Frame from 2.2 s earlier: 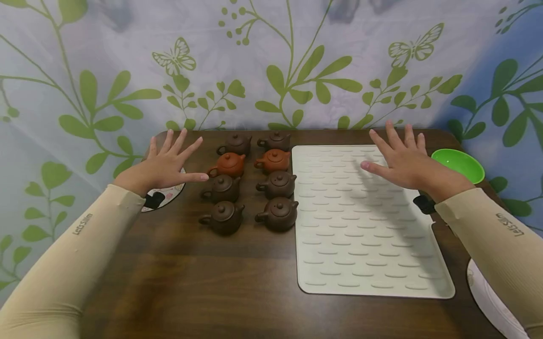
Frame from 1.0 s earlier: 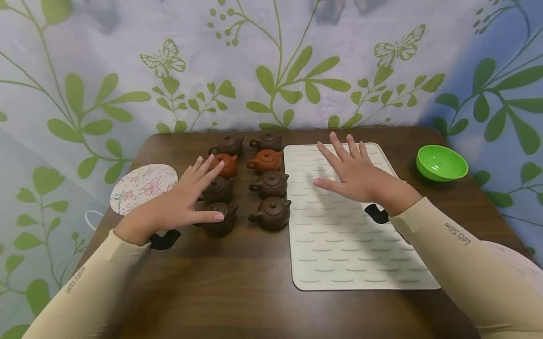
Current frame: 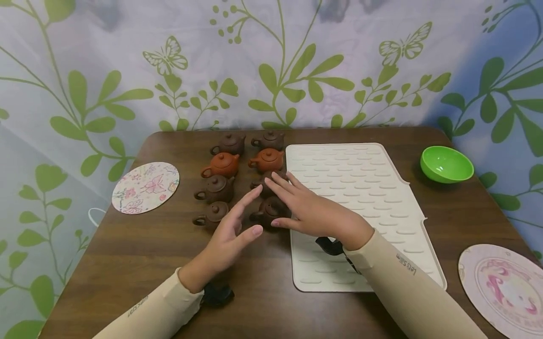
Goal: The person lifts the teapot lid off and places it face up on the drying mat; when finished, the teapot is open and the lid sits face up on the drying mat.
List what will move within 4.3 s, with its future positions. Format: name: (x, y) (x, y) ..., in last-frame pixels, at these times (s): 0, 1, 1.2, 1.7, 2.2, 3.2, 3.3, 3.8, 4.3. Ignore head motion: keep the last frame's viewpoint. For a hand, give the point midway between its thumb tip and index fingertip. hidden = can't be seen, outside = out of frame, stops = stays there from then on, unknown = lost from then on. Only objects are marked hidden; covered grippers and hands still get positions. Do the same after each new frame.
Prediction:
dark brown teapot lid: (273, 206) (273, 206) (271, 206) (272, 207) (272, 207) (272, 203) (272, 203) (273, 200) (274, 194)

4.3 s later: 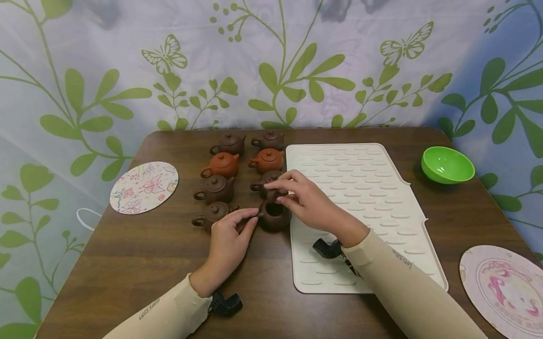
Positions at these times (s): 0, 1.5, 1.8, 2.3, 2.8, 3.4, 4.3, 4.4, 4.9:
dark brown teapot lid: (275, 195) (282, 188) (286, 184) (305, 171) (340, 154) (371, 152) stops
right hand: (276, 194) (282, 188) (286, 184) (306, 170) (341, 152) (373, 148) stops

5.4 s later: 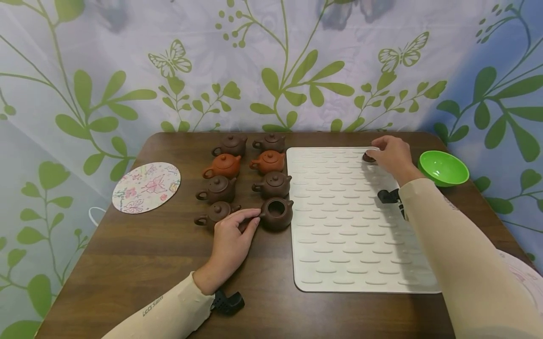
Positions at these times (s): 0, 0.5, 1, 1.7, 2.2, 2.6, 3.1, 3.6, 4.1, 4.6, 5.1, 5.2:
left hand: (264, 216) (265, 214) (267, 210) (269, 182) stops
right hand: (375, 148) (363, 146) (335, 148) (299, 163) (284, 173) (281, 176) (281, 179) stops

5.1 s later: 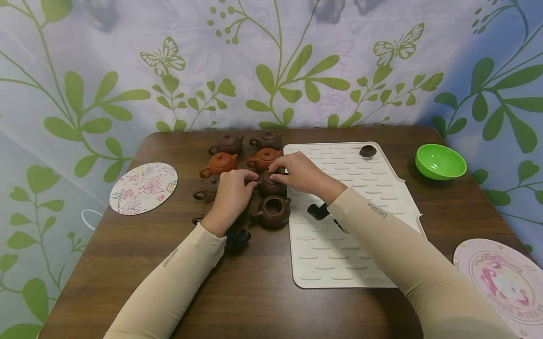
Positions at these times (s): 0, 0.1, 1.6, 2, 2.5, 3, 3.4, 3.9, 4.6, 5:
dark brown teapot lid: (271, 177) (271, 177) (275, 169) (288, 162) (293, 160) (323, 152) (348, 151) (350, 153) stops
right hand: (274, 176) (273, 176) (279, 166) (283, 157) (295, 158) (322, 151) (348, 149) (350, 152) stops

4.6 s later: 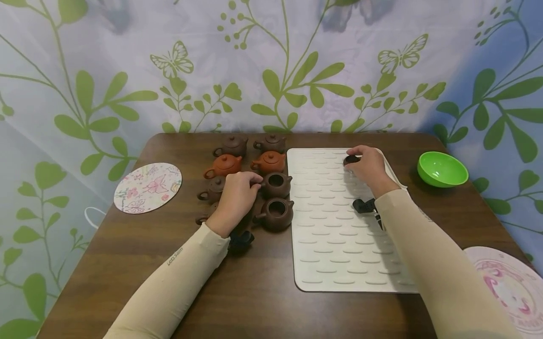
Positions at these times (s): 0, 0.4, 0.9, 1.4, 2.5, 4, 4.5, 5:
left hand: (266, 183) (266, 183) (266, 183) (266, 183) (265, 180) (261, 160) stops
right hand: (351, 159) (354, 158) (358, 154) (356, 151) (332, 154) (270, 156) stops

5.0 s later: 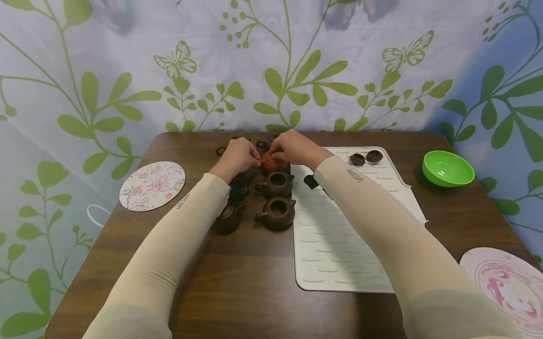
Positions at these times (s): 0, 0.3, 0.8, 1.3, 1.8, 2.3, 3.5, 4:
orange-red teapot lid: (271, 156) (270, 156) (270, 156) (272, 154) (273, 153) (275, 144) (284, 144) (288, 143)
right hand: (275, 156) (275, 156) (275, 156) (274, 152) (274, 152) (272, 140) (282, 144) (289, 141)

